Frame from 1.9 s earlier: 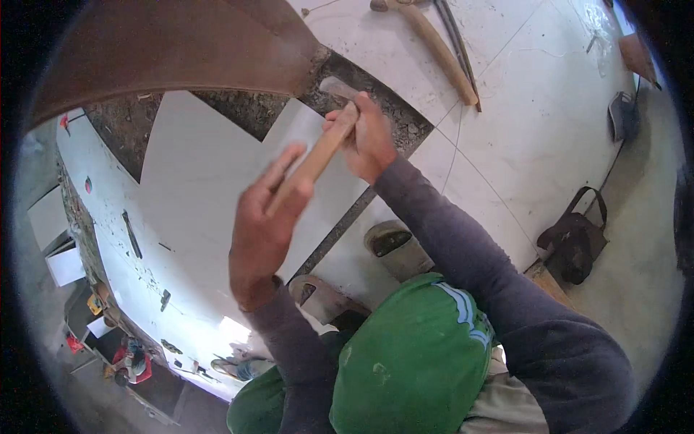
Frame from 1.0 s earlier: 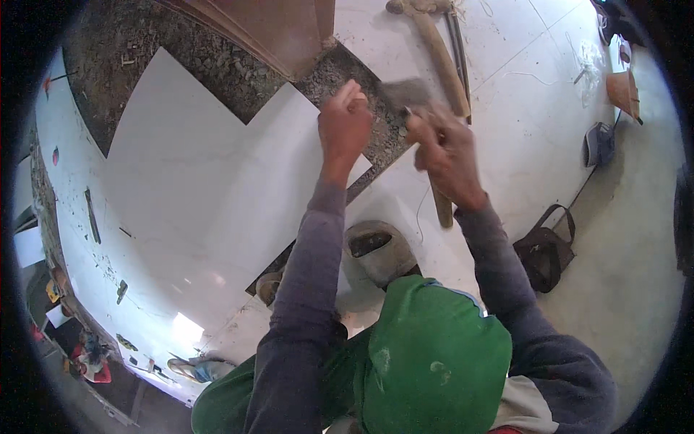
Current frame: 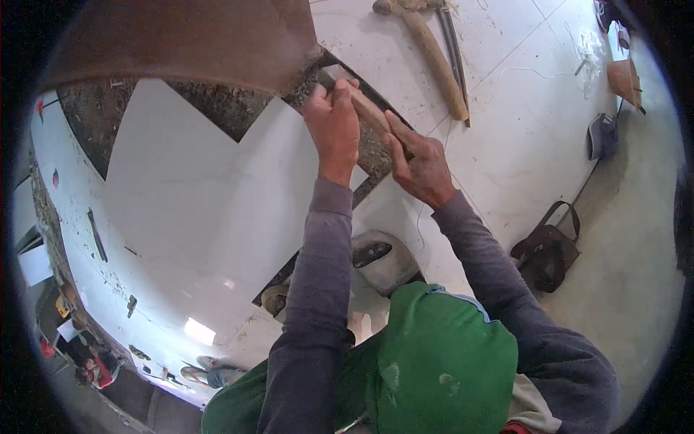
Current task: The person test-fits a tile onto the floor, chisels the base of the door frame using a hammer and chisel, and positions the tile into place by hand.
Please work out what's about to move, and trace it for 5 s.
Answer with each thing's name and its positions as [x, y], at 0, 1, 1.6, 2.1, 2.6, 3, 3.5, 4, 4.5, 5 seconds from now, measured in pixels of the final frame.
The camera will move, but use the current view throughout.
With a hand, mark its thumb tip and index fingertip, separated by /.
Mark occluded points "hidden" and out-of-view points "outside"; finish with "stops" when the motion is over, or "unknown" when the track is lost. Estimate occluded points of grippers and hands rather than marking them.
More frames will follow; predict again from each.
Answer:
small hatchet with wooden handle: [370, 112] [362, 102] [385, 129] [382, 129] [376, 119] [376, 114] [370, 106] [403, 140] [421, 143] [456, 172]
left hand: [346, 82]/[349, 79] [330, 74]/[337, 72] [356, 101]/[368, 104] [347, 98]/[361, 97] [345, 97]/[359, 94] [344, 91]/[355, 88] [339, 80]/[350, 80] [373, 107]/[383, 115] [342, 97]/[345, 92] [339, 91]/[329, 63]
right hand: [390, 136]/[391, 111] [378, 129]/[377, 106] [410, 150]/[405, 127] [402, 150]/[400, 125] [400, 144]/[397, 119] [397, 140]/[396, 116] [390, 133]/[388, 111] [417, 160]/[417, 140] [433, 158]/[424, 139] [458, 194]/[447, 173]

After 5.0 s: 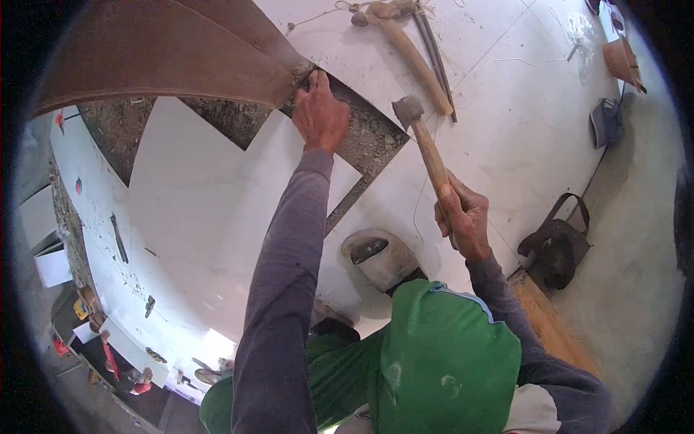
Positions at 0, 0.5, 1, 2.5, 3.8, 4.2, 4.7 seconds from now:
small hatchet with wooden handle: [432, 161] [384, 142] [387, 130] [488, 118] stops
large white notched floor tile: [222, 208] [222, 208] [222, 208] [248, 189] [239, 204] [246, 197] [241, 195]
left hand: [335, 101]/[324, 76] [336, 113]/[333, 110] [285, 144]/[285, 136] [217, 285]/[226, 288] [203, 278]/[217, 288] [202, 266]/[217, 278] [205, 261]/[219, 271]
right hand: [444, 186]/[437, 168] [398, 156]/[380, 156] [410, 147]/[398, 160] [332, 218]/[333, 221] [362, 207]/[363, 221] [375, 182]/[381, 199] [357, 201]/[367, 191]

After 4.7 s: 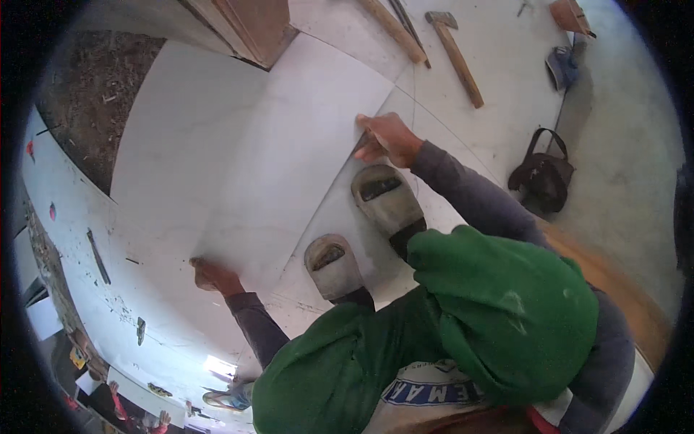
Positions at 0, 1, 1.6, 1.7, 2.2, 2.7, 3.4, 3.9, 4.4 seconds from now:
large white notched floor tile: [233, 157] [237, 151] [237, 150] [236, 147] [238, 143] [259, 160] [243, 195] [223, 179] [248, 181]
left hand: [195, 254]/[212, 265] [191, 254]/[203, 265] [192, 267]/[200, 269] [194, 265]/[202, 267] [199, 264]/[204, 267] [208, 259]/[216, 265] [202, 264]/[210, 270] [216, 263]/[219, 267] [270, 287]/[278, 288]
right hand: [354, 140]/[360, 135] [358, 115]/[362, 142] [360, 110]/[372, 140] [362, 116]/[380, 130] [384, 87]/[387, 91] [391, 79]/[398, 85] [380, 74]/[389, 78] [390, 75]/[397, 77] [400, 69]/[404, 66]

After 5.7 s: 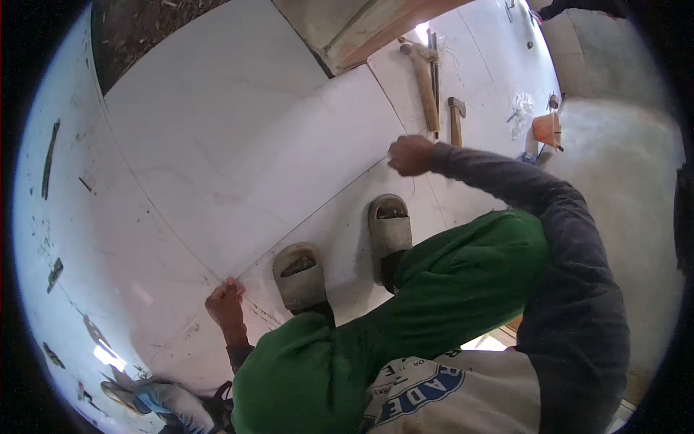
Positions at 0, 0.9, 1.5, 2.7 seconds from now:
left hand: [234, 278]/[236, 288] [215, 287]/[218, 302] [216, 285]/[217, 296] [228, 280]/[221, 288]
right hand: [391, 166]/[400, 162] [335, 200]/[333, 190] [348, 191]/[345, 180] [365, 174]/[370, 164]

